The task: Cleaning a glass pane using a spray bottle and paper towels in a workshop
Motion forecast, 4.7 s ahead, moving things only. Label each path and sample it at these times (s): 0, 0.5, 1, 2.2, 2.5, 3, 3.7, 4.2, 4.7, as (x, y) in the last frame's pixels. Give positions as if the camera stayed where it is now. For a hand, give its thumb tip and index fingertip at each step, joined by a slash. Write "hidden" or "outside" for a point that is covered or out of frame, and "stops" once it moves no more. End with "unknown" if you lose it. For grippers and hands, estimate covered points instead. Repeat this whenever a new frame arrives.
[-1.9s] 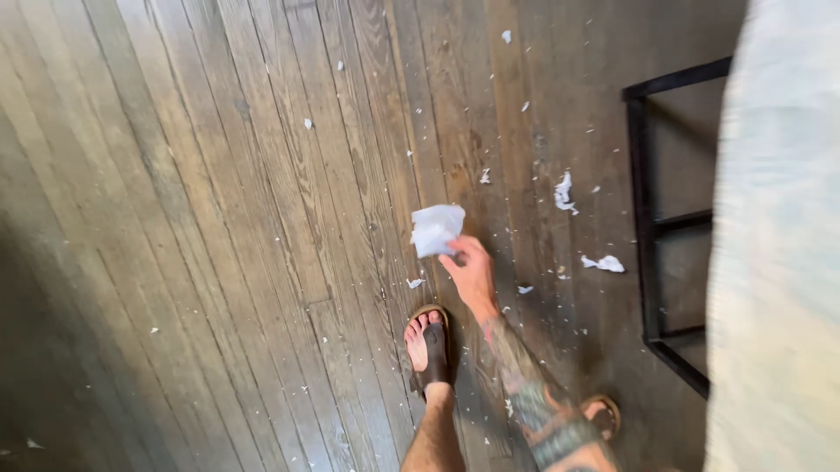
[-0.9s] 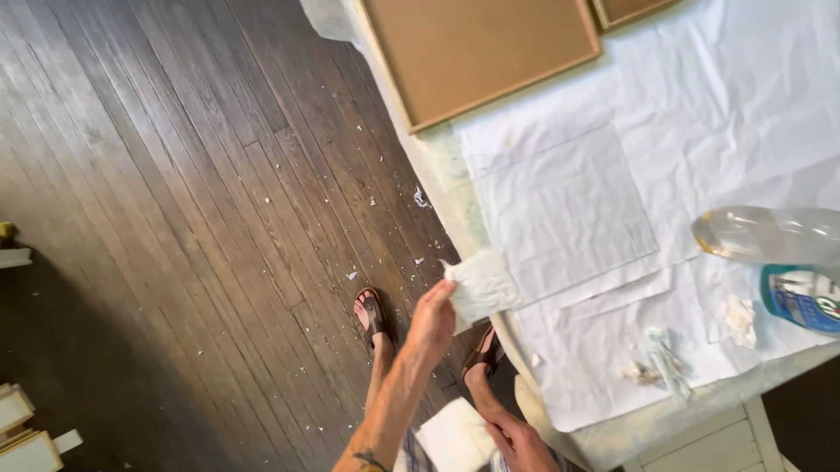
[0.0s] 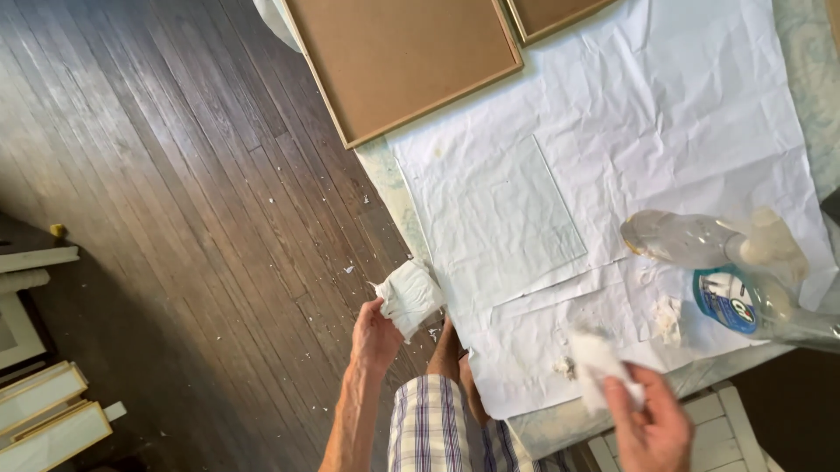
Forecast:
clear glass pane: (475, 229) (472, 230) (472, 230) (472, 230) (472, 231) (488, 240) (365, 303) (335, 383) outside
smooth folded paper towel: (601, 370) (519, 342) (430, 391) (401, 292) (413, 292) (424, 305) (336, 418) outside outside
large crumpled paper towel: (409, 296) (408, 377) (428, 342) (531, 410) (580, 422) (591, 445) (625, 449) (577, 467) outside
left hand: (382, 302)/(394, 299) (371, 363)/(384, 360) (365, 379)/(397, 367) (386, 302)/(390, 291) (405, 293)/(408, 279) (413, 301)/(417, 288) (304, 425)/(315, 398) outside outside
right hand: (610, 396)/(613, 378) (527, 367)/(521, 356) (442, 410)/(424, 384) (546, 412)/(533, 398) (585, 442)/(582, 399) (579, 454)/(586, 428) (614, 469)/(605, 445) (641, 454)/(597, 462) outside

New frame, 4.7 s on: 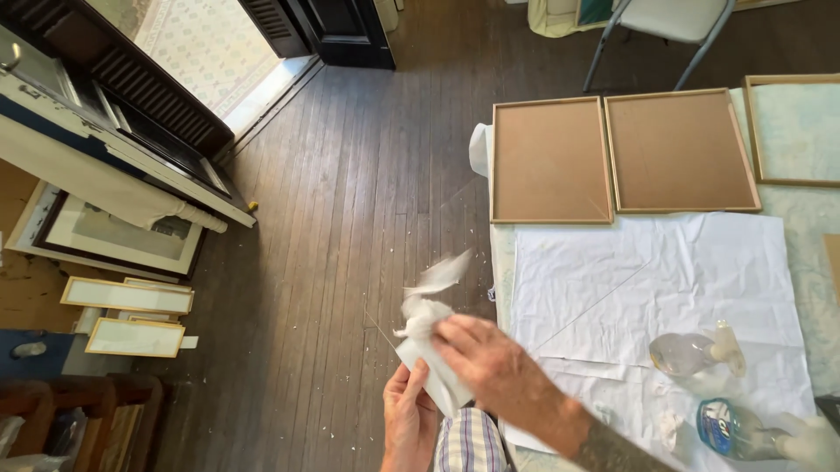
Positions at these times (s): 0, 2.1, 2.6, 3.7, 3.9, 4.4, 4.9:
clear glass pane: (492, 288) (517, 246) (528, 240) (473, 234) (469, 218) (558, 272) (594, 344)
smooth folded paper towel: (436, 374) (453, 364) (455, 355) (419, 357) (408, 353) (461, 243) (547, 297)
large crumpled paper towel: (427, 308) outside (642, 276) (767, 277) (714, 323) outside outside
left hand: (423, 360)/(435, 346) (428, 360)/(436, 341) (430, 355)/(432, 332) (391, 361)/(397, 333) (381, 358)/(384, 328) (467, 232)/(454, 244) (522, 299)/(547, 309)
right hand: (465, 332)/(441, 315) outside (582, 327)/(579, 316) (769, 300)/(770, 278) (719, 346)/(724, 311) outside outside

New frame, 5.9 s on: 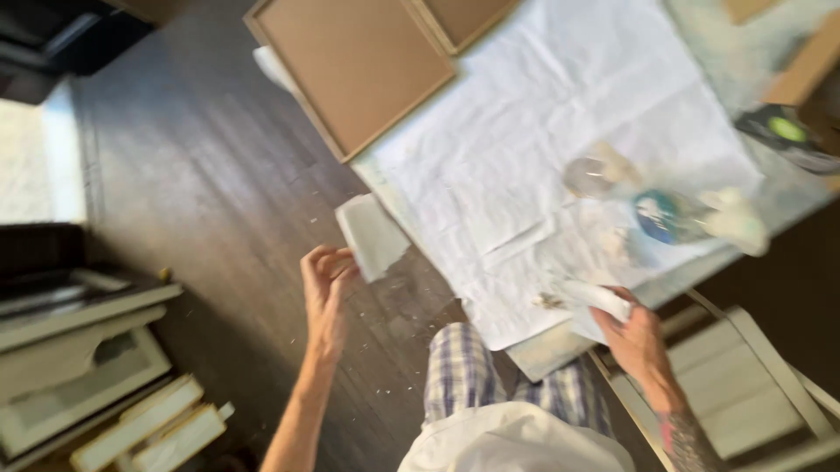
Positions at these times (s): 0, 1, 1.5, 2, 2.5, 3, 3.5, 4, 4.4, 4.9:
clear glass pane: (453, 262) (414, 255) (408, 271) (412, 276) (417, 276) (406, 284) (412, 279) (424, 281) (425, 275) (417, 274)
smooth folded paper towel: (371, 236) (367, 291) (374, 301) (379, 307) (387, 313) (373, 320) (374, 321) (380, 315) (378, 315) (373, 312)
large crumpled paper towel: (593, 302) (536, 223) (520, 228) stops
blue-label Cif spray bottle: (685, 218) (685, 218) (686, 224) (519, 324) (500, 326) (513, 337) (609, 342) (770, 266) (744, 211) (617, 210)
bluish damp paper wad: (566, 286) (566, 286) (566, 286) (566, 286) (566, 286) (566, 286) (566, 286) (566, 286) (566, 286) (590, 274)
left hand: (350, 271)/(336, 243) (331, 286)/(354, 278) (343, 304)/(358, 301) (349, 314)/(368, 306) (353, 322)/(373, 312) (312, 330)/(368, 310) (310, 330)/(370, 310) (320, 319)/(368, 302) (320, 315)/(368, 304) (322, 309)/(365, 299)
right hand: (586, 312)/(594, 293) (552, 259)/(548, 222) (694, 202)/(709, 183) (504, 325)/(496, 303) (478, 328)/(478, 310) (493, 345)/(492, 333) (567, 331)/(570, 318) (748, 229)/(751, 216) (726, 231)/(754, 205) (581, 278)/(585, 266)

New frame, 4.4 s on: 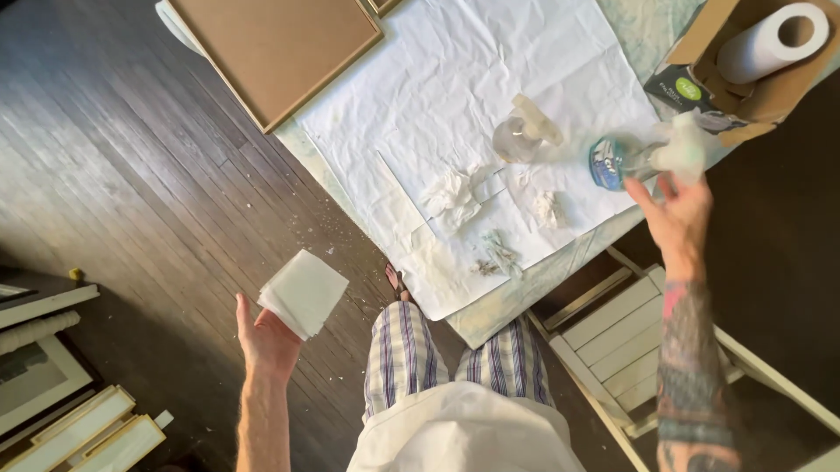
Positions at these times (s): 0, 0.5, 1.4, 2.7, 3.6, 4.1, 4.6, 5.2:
clear glass pane: (354, 249) (346, 249) (325, 233) (357, 246) (340, 240) (340, 243) (336, 242) (327, 240)
smooth folded paper towel: (304, 294) (300, 292) (300, 288) (324, 296) (306, 286) (305, 291) (302, 291) (293, 288)
blue-label Cif spray bottle: (639, 157) (660, 169) stops
bluish damp paper wad: (503, 254) (520, 240) (373, 167) (382, 211) (267, 340) (402, 247) (403, 197) (382, 179)
left hand: (237, 298)/(294, 284) (240, 292)/(292, 279) (242, 298)/(297, 281) (294, 319)/(304, 313) (277, 305)/(280, 305) (270, 303)/(285, 292) (264, 301)/(288, 287) (241, 294)/(285, 279)
right hand: (633, 187)/(656, 160) (510, 243)/(514, 231) (368, 181)/(362, 174) (374, 224)/(368, 214) (300, 329)/(288, 321) (395, 259)/(388, 248) (399, 218)/(390, 206) (379, 199)/(371, 191)

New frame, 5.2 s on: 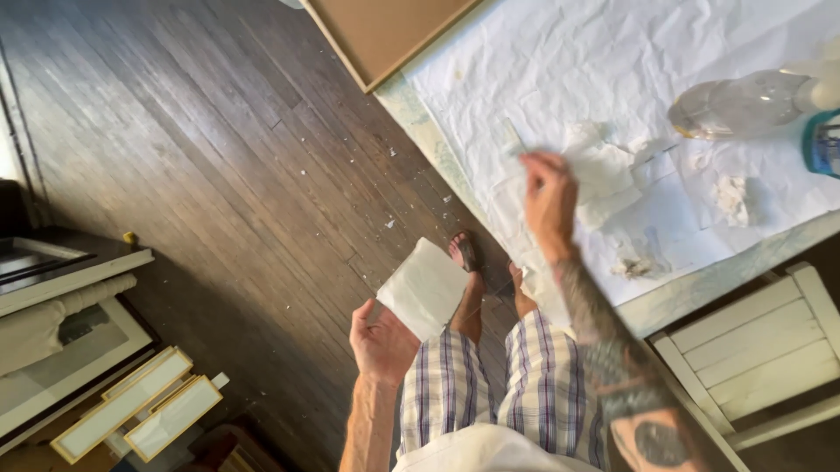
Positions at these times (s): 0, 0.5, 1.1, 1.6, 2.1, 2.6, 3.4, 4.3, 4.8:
bluish damp paper wad: (516, 148) (397, 207) (267, 298) (695, 254) (691, 231) stops
small pinkish-white paper wad: (732, 199) (732, 199) (732, 199) (732, 199) (746, 189) (518, 134) (421, 201) (506, 133) (529, 147)
left hand: (365, 295)/(412, 276) (341, 294)/(413, 270) (347, 300)/(415, 272) (347, 292)/(401, 269) (346, 295)/(396, 273) (340, 300)/(407, 272) stops
right hand: (521, 175)/(512, 165) (447, 204)/(444, 198) (311, 301)/(289, 295) (687, 278)/(699, 261) (743, 208)/(759, 195) (526, 141)/(519, 129) (428, 203)/(420, 195) (496, 153)/(494, 141) (520, 161)/(513, 149)

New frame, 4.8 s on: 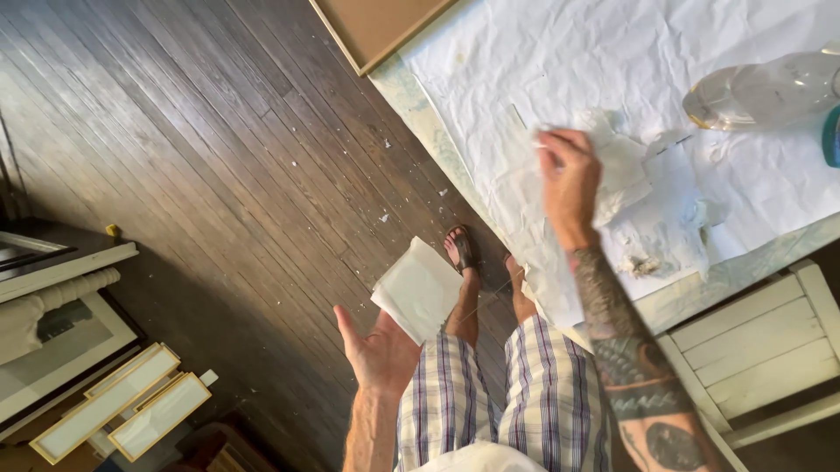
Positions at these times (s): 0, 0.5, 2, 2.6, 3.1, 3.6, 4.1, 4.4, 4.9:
smooth folded paper towel: (417, 288) (420, 286) (421, 289) (424, 294) (428, 296) (424, 292) (423, 291) (417, 286) (404, 302)
large crumpled paper towel: (617, 168) (617, 168) (617, 168) (617, 168) (617, 168) (597, 169) (573, 140) (519, 120) (365, 225)
small pinkish-white paper wad: (538, 139) (465, 204) (531, 240) (543, 251) (649, 280) (749, 187) stops
right hand: (528, 154)/(521, 141) (480, 228)/(471, 211) (522, 256)/(517, 241) (543, 267)/(537, 251) (661, 293)/(657, 277) (629, 205)/(589, 156) (571, 148)/(571, 125) (518, 137)/(520, 119) (395, 224)/(385, 211)

